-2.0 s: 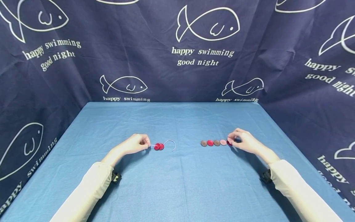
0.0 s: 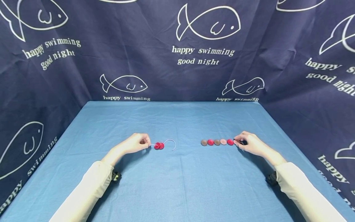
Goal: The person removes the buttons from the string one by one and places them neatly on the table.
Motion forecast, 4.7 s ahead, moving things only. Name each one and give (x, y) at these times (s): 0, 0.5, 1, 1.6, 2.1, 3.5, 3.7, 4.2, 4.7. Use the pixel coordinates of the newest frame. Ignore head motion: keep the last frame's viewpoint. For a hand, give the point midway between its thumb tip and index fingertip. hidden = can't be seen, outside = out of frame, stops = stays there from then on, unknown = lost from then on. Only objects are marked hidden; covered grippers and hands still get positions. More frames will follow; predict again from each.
right hand: (239, 143) (239, 143) (239, 143) (238, 142) (235, 142) (213, 137) (209, 136) (197, 137) (189, 137)

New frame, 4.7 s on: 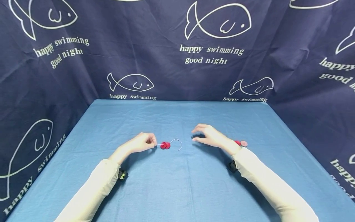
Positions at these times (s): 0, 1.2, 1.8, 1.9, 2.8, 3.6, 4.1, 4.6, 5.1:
thin white string: (174, 140) (171, 142) (159, 145) (159, 145) (159, 145) (159, 144) (159, 144) (167, 143) (169, 143)
red button: (168, 146) (168, 146) (168, 146) (167, 145) (167, 145) (168, 144) (168, 143) (171, 143) (175, 143)
right hand: (196, 137) (177, 140) (170, 144) (169, 145) (169, 148) (169, 146) (170, 145) (174, 144) (177, 144)

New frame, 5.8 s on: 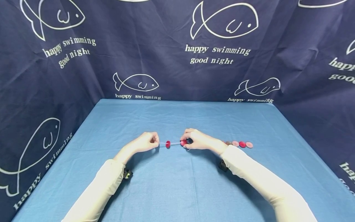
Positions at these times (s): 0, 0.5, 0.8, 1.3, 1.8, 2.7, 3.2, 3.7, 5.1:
red button: (184, 142) (187, 143) (188, 143) (191, 143) (195, 143) (200, 143) (202, 143) (204, 143) (208, 143)
right hand: (185, 144) (189, 144) (191, 144) (194, 145) (197, 145) (202, 145) (204, 145) (206, 145) (211, 145)

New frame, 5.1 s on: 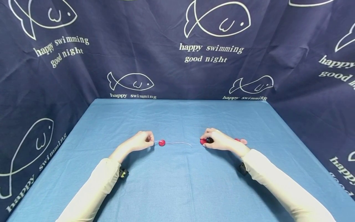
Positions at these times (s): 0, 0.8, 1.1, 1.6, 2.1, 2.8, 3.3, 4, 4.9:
thin white string: (174, 143) (174, 143) (174, 143) (174, 143) (173, 143) (172, 143) (169, 143) (157, 141) (157, 140)
right hand: (206, 143) (205, 141) (203, 139) (195, 136) (188, 136) (178, 138) (173, 139) (166, 141) (163, 144)

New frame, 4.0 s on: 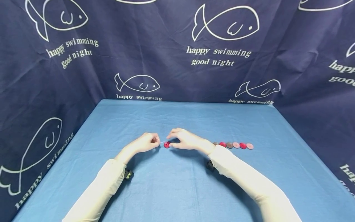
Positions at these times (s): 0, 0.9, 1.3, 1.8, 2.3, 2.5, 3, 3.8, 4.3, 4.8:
red button: (167, 145) (166, 144) (167, 145) (167, 145) (166, 144) (166, 144) (167, 144) (171, 143) (174, 143) (177, 143)

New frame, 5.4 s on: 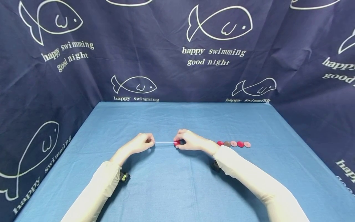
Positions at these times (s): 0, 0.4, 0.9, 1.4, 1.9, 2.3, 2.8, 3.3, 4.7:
red button: (177, 143) (179, 143) (182, 143) (184, 143) (186, 143) (189, 142) (191, 142) (192, 142) (195, 142)
right hand: (179, 145) (181, 144) (184, 144) (186, 145) (188, 145) (191, 144) (193, 144) (194, 144) (197, 145)

